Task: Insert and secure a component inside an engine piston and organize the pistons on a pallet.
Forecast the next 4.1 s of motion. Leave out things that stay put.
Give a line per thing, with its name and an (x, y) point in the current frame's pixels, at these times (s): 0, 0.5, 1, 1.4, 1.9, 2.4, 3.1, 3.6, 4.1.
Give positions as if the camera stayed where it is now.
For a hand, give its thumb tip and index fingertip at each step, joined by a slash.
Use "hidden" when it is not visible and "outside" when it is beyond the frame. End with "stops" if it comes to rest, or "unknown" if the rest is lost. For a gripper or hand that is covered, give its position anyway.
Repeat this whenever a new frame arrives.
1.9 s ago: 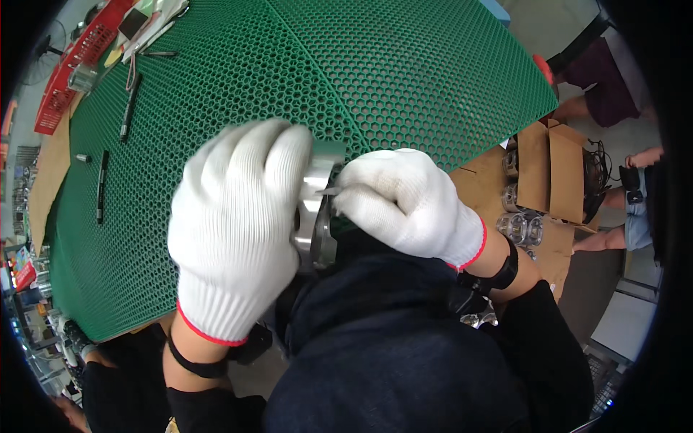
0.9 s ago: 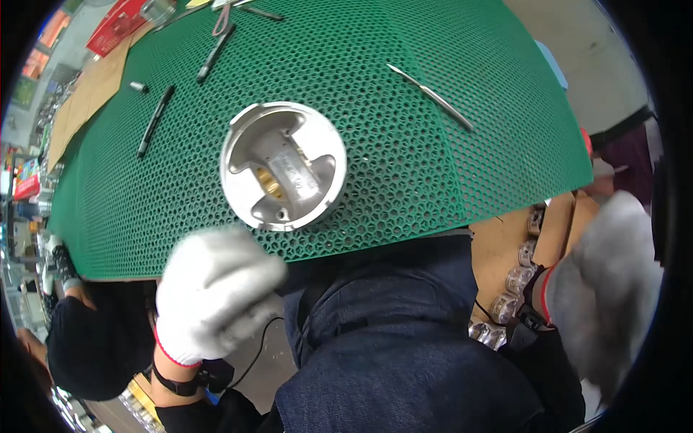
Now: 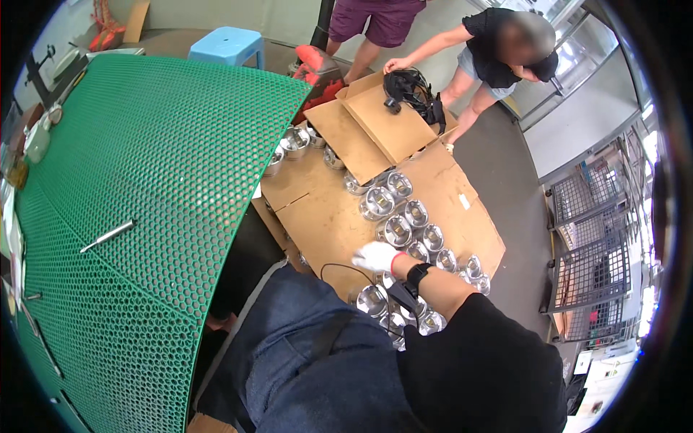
aluminium engine piston: (273, 160) (273, 160) (273, 160) (289, 177) (322, 211) (384, 274) (114, 369) (94, 390) (159, 424)
aluminium engine piston: (295, 141) (295, 141) (295, 141) (310, 152) (339, 172) (385, 207) (55, 314) (65, 326) (65, 326)
slim metal scraper tool: (109, 235) (109, 235) (109, 235) (109, 235) (109, 235) (109, 235) (100, 239) (95, 242) (126, 227)
right hand: (354, 262)/(359, 259) (359, 282)/(360, 280) (295, 201)/(296, 198) (271, 164)/(269, 160) (297, 198)/(294, 192) (379, 258)/(368, 248) (96, 345)/(77, 341) (118, 233)/(107, 229) (134, 233)/(123, 221)

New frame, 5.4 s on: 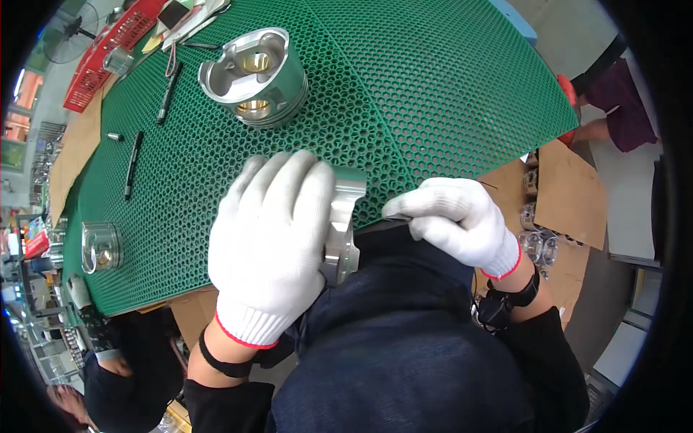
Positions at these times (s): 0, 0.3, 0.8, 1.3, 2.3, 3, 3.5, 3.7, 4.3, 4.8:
aluminium engine piston: (334, 225) (340, 223) (333, 196) (228, 198) (338, 214) (274, 182) (218, 208) (212, 210) (126, 237) (95, 246)
slim metal scraper tool: (397, 218) (364, 199) (362, 247) (363, 227) (364, 184) hidden hidden hidden (415, 138) (441, 122)
left hand: (321, 220)/(324, 169) (323, 209)/(325, 159) (316, 144)/(329, 113) (264, 259)/(167, 204) (323, 203)/(326, 153) (255, 156)/(236, 93) (247, 293)/(221, 242) (243, 277)/(221, 239) (146, 255)/(130, 246) (226, 123)/(246, 77)
right hand: (417, 224)/(390, 211) (378, 215)/(364, 203) (397, 243)/(389, 234) (402, 248)/(380, 245) (371, 203)/(373, 210) (466, 199)/(442, 162) unknown

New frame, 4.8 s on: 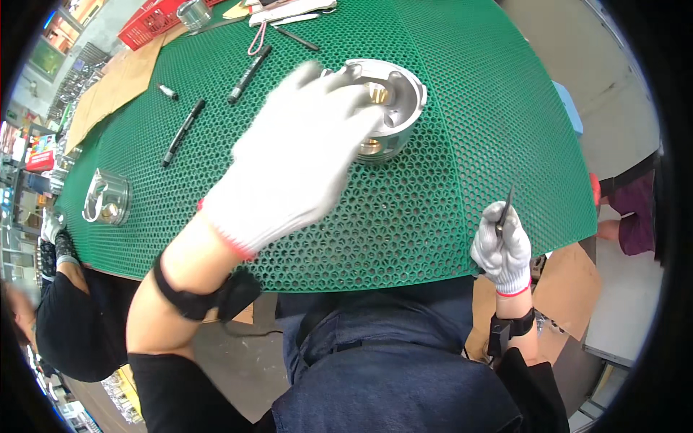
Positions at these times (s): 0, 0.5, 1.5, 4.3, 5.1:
aluminium engine piston: (377, 108) (274, 218) (275, 232) (429, 283) (321, 241)
slim metal scraper tool: (505, 211) (513, 218) (508, 180) (431, 257) (414, 203)
left hand: (324, 142)/(364, 107) (278, 250)/(269, 229) (270, 225)/(232, 197) (392, 255)/(416, 219) (296, 205)/(281, 139)
right hand: (514, 219)/(484, 212) (523, 224)/(495, 215) (508, 199)/(498, 166) (443, 264)/(427, 281) (430, 214)/(420, 194)

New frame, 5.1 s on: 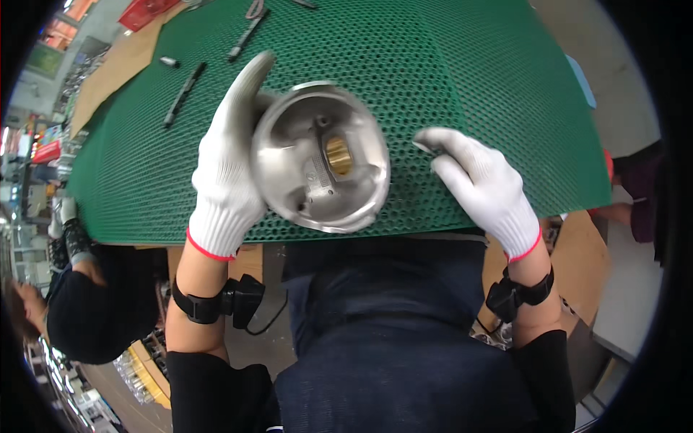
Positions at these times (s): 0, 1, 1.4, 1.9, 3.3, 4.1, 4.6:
aluminium engine piston: (321, 158) (114, 167) (108, 166) stops
aluminium engine piston: hidden hidden hidden (456, 333) (456, 333) (441, 332) (472, 328)
slim metal scraper tool: (426, 147) (409, 113) stops
left hand: (299, 139)/(284, 70) (133, 167)/(117, 155) (208, 183)/(201, 143) (298, 181)/(303, 135) (294, 171)/(299, 132) (303, 185)/(304, 148) (317, 206)/(317, 170)
right hand: (442, 155)/(431, 135) (533, 175)/(528, 153) (521, 159)/(516, 145) (496, 342)/(500, 338) (417, 405)/(418, 400) (449, 330)/(462, 326) (476, 340)/(488, 334)

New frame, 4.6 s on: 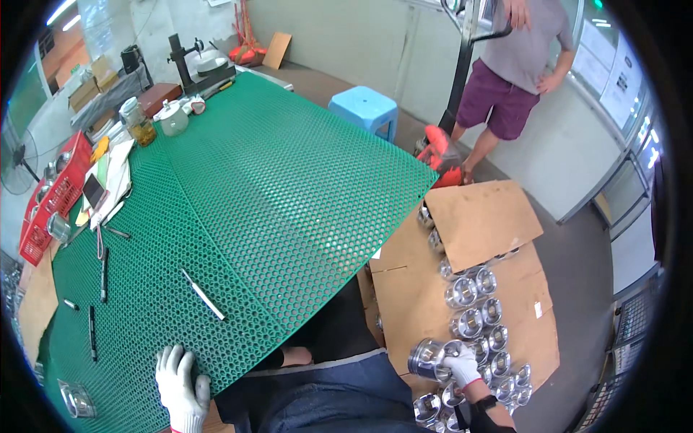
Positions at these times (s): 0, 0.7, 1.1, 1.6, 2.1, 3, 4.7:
aluminium engine piston: (428, 358) (163, 364) (149, 353) (201, 380) (202, 376) (152, 376) (93, 385)
aluminium engine piston: (457, 353) (127, 291) (125, 305) stops
slim metal scraper tool: (204, 296) (204, 292) (204, 289) (213, 290) (210, 367) hidden hidden
left hand: (203, 378)/(187, 357) (151, 408)/(137, 388) (147, 396)/(123, 372) (191, 383)/(169, 355) (190, 367)/(171, 337) (169, 394)/(120, 369) (76, 388)/(72, 375)
right hand: (441, 361)/(449, 347) (151, 337)/(139, 328) (197, 282)/(188, 257) (233, 304)/(207, 289) (221, 375)/(204, 367) (271, 385)/(254, 381) (257, 316)/(262, 313)

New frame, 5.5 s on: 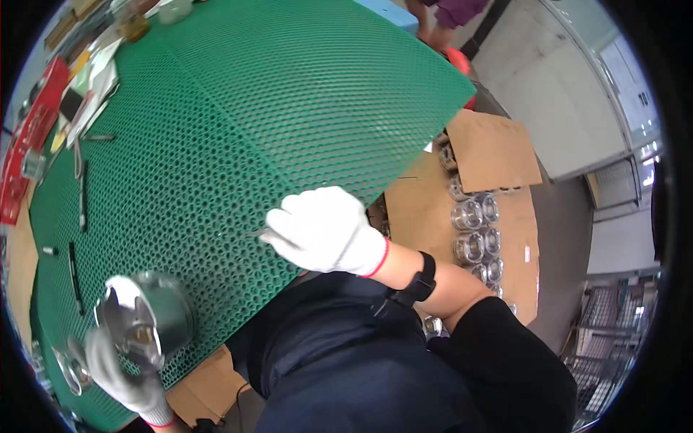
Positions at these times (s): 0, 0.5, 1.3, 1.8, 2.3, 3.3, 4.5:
aluminium engine piston: (146, 319) (228, 297) (226, 254) (170, 268) (222, 280) (214, 279) hidden
slim metal scraper tool: (256, 233) (294, 242) (312, 269) (344, 270) (357, 203) hidden (207, 146)
left hand: (128, 328)/(97, 317) (224, 294)/(207, 251) (202, 212)/(214, 185) (208, 315)/(120, 276) (207, 267)/(185, 227) (189, 268)/(140, 218) (70, 319)/(54, 311)
right hand: (268, 234)/(291, 229) (272, 279)/(276, 277) (292, 296)/(312, 276) (294, 319)/(293, 320) (317, 265)/(314, 280) (299, 188)/(276, 153) (474, 206)/(473, 205)

